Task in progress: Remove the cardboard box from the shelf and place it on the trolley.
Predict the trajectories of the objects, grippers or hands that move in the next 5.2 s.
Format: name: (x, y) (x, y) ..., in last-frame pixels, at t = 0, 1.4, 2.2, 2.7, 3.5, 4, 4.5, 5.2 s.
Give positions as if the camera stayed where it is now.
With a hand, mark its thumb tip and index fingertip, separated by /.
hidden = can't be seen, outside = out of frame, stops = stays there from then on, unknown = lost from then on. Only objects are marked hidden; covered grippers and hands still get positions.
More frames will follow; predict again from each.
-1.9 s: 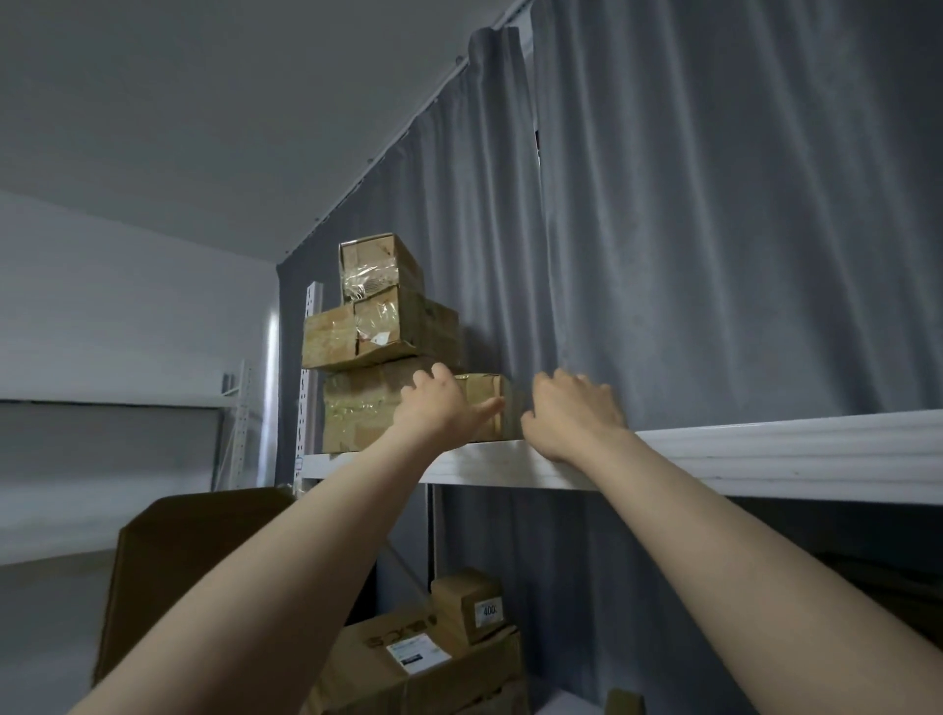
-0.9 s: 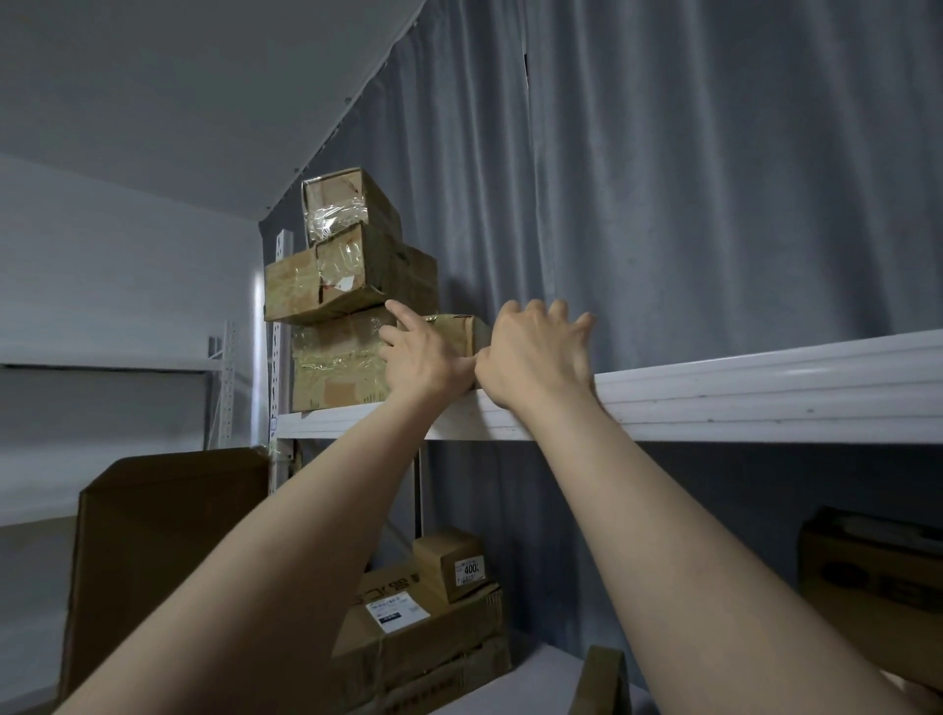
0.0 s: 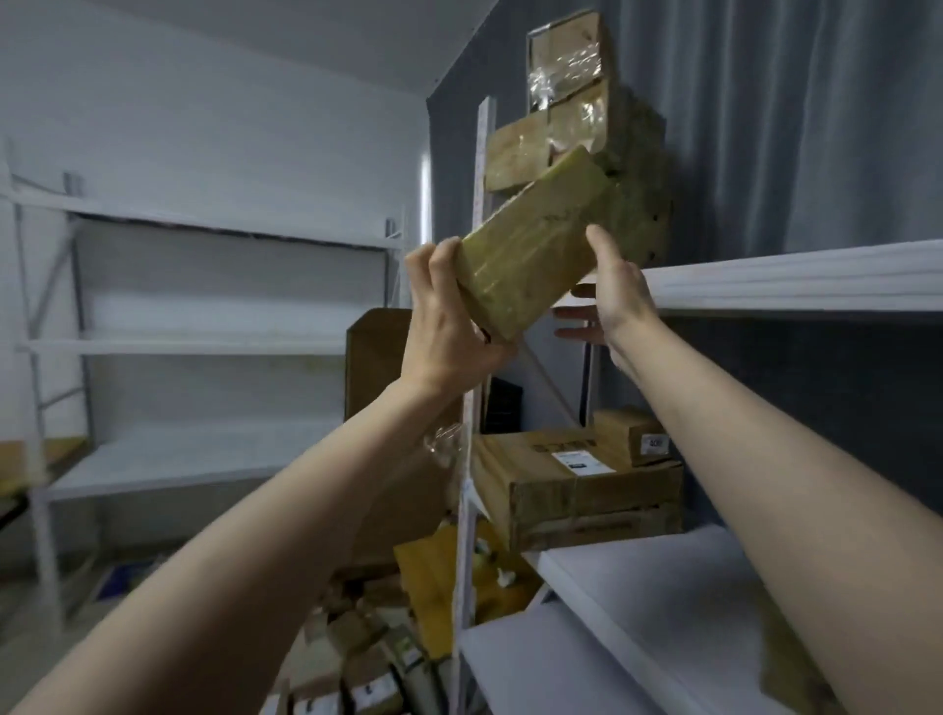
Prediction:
small yellow-taped box: (533, 243) outside outside outside outside outside outside hidden
left hand: (518, 328)/(461, 242) outside outside outside outside outside outside (397, 467)/(381, 478)
right hand: (584, 223)/(574, 261) outside outside outside outside outside outside (404, 465)/(395, 474)

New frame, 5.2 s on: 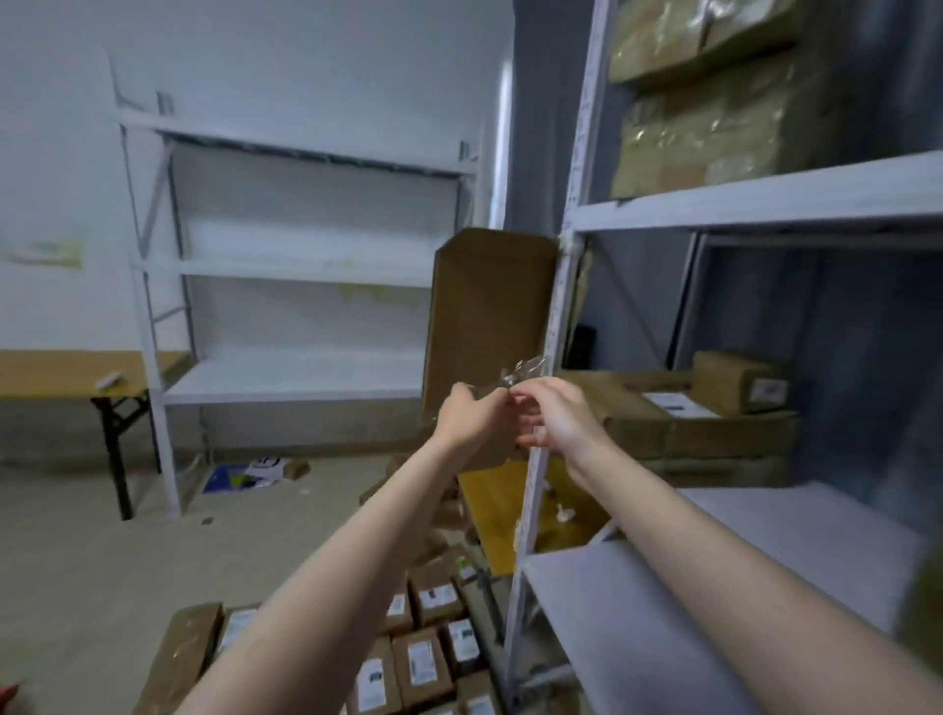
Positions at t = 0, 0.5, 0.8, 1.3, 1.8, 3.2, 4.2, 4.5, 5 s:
taped cardboard box labelled 010: (754, 22) (754, 22) (754, 22) (754, 22) (752, 4) outside (415, 252) (370, 403) (373, 614)
left hand: (504, 388)/(483, 399) (671, 218)/(640, 241) (728, 134)/(686, 153) (735, 68)/(695, 36) (738, 32)/outside outside (384, 260)/(413, 270) (345, 440)/(364, 439) (361, 658)/(373, 653)
right hand: (517, 385)/(508, 393) (696, 193)/(688, 214) (746, 95)/(745, 106) (763, 49)/(789, 1) (767, 23)/outside outside (428, 341)/(430, 254) (399, 463)/(416, 416) (443, 640)/(439, 644)

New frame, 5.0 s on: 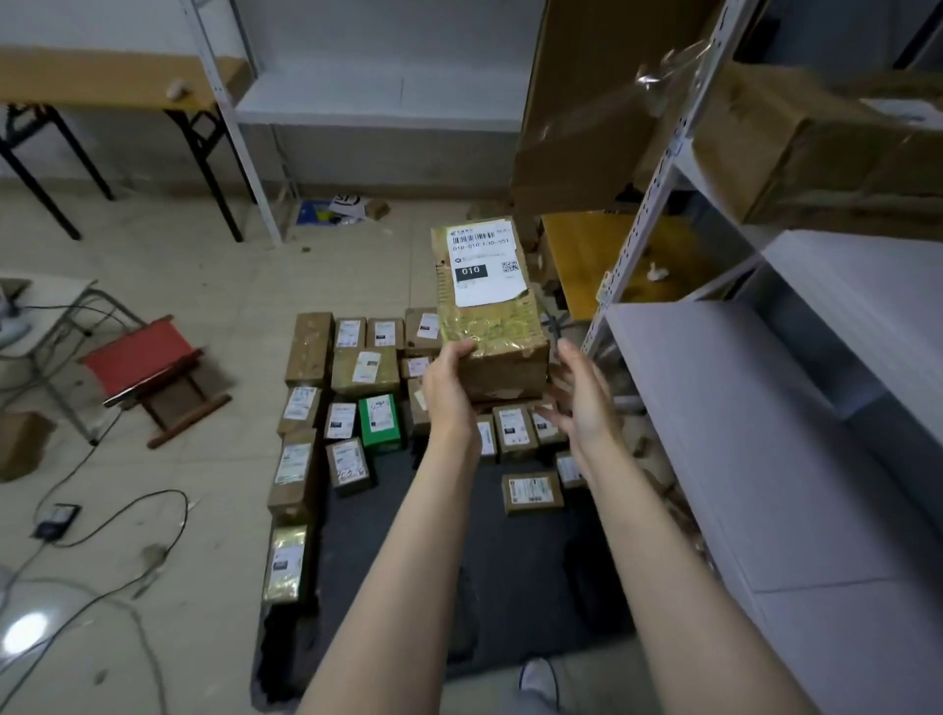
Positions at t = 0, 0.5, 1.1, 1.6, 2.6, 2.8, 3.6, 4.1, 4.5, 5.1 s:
taped cardboard box labelled 010: (489, 305) (509, 407) (483, 455) (469, 467) (392, 485) (394, 493) (386, 475) stops
large flat printed cardboard box: (825, 147) (825, 147) (825, 147) (825, 147) (825, 147) (825, 147) (825, 147) (825, 147) (825, 147) (876, 153)
left hand: (474, 343)/(486, 341) (491, 444)/(475, 442) (460, 470)/(446, 482) (392, 456)/(390, 473) (355, 477)/(361, 488) (353, 478)/(358, 489) (418, 423)/(422, 428) (587, 292)/(593, 297) (766, 185)/(774, 199) (872, 113)/(800, 105)
right hand: (554, 341)/(547, 346) (527, 448)/(525, 449) (489, 483)/(489, 488) (474, 475)/(482, 482) (401, 494)/(401, 493) (406, 510)/(401, 507) (448, 416)/(450, 404) (597, 291)/(600, 276) (757, 222)/(761, 187) outside

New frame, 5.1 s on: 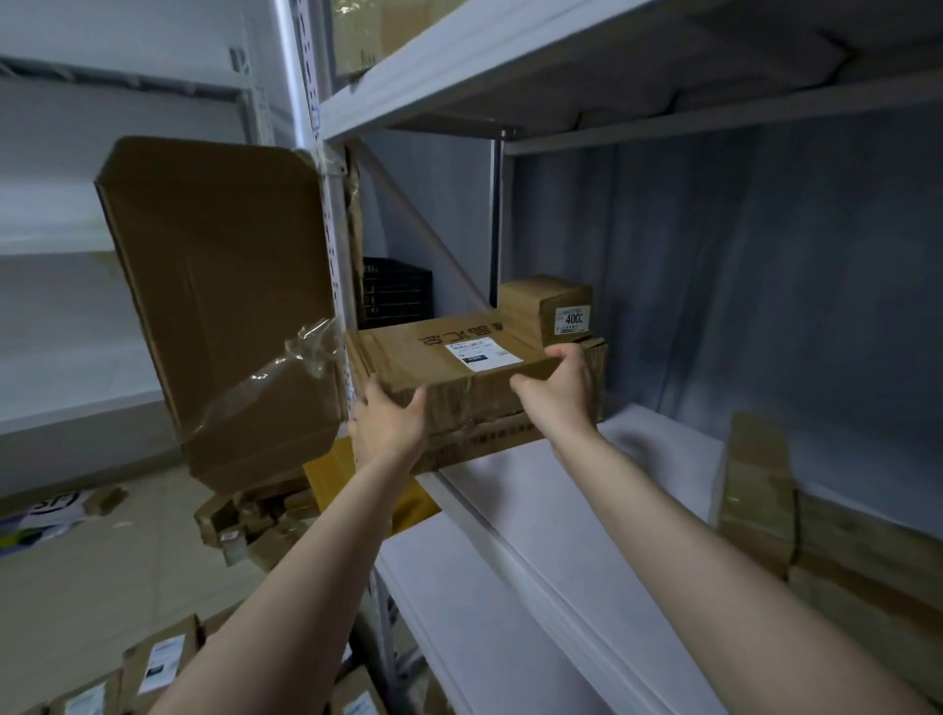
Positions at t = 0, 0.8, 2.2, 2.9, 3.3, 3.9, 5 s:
small brown box labelled 4XL: (545, 310) (541, 310) (186, 675) outside outside outside outside
large flat printed cardboard box: (474, 383) (463, 392) (454, 387) stops
left hand: (420, 380)/(376, 378) (405, 387)/(361, 376) outside outside outside outside outside
right hand: (516, 376)/(544, 348) (520, 324)/(602, 291) outside/(272, 637) outside outside outside outside

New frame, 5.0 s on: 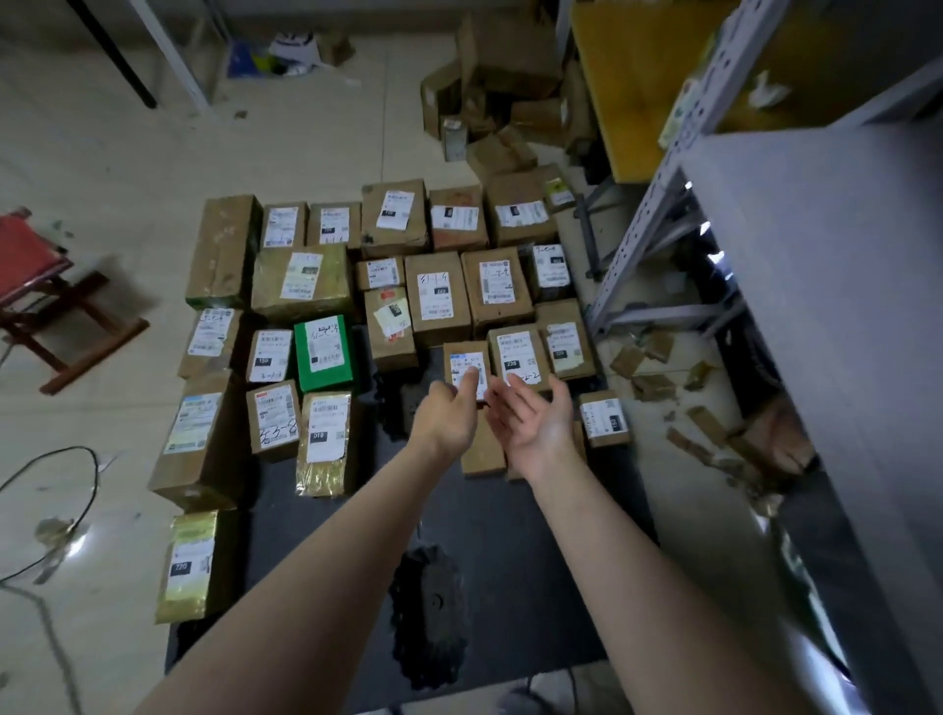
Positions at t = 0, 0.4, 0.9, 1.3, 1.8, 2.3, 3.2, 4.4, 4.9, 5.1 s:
large flat printed cardboard box: outside outside outside hidden outside (485, 157) (439, 515) (390, 506) (433, 486) (397, 492)
left hand: (470, 362)/(458, 386) (673, 144)/(641, 223) unknown
right hand: (547, 376)/(504, 380) (838, 173)/(727, 190) unknown

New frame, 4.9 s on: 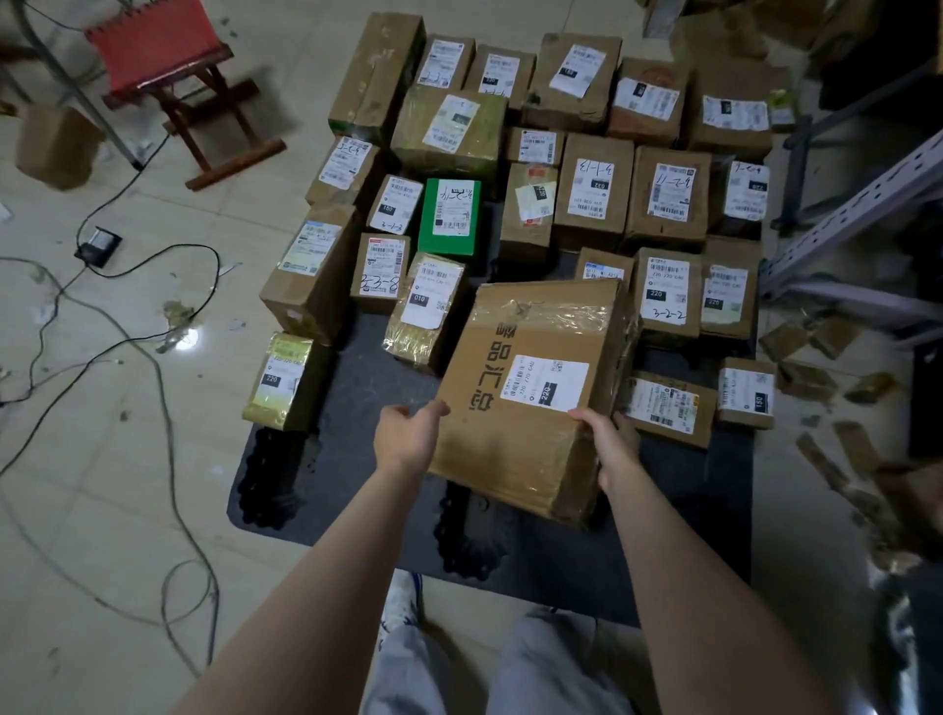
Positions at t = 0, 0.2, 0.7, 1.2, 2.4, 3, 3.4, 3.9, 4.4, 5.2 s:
large flat printed cardboard box: (530, 392) (490, 385) (489, 374) (481, 375) (482, 395) (478, 393) (475, 398) (470, 401) stops
left hand: (440, 400)/(413, 406) (439, 399)/(416, 405) (449, 403)/(429, 405) (455, 411)/(432, 408) (590, 319)/(561, 265) (588, 308)/(563, 278) (587, 310)/(557, 283) (587, 311)/(554, 289) stops
right hand: (568, 411)/(598, 409) (542, 410)/(552, 404) (546, 400)/(545, 391) (543, 409)/(541, 390) (599, 279)/(584, 290) (593, 294)/(617, 280) (587, 291)/(639, 271) (594, 313)/(629, 300) (591, 337)/(599, 328) (582, 361)/(601, 362)

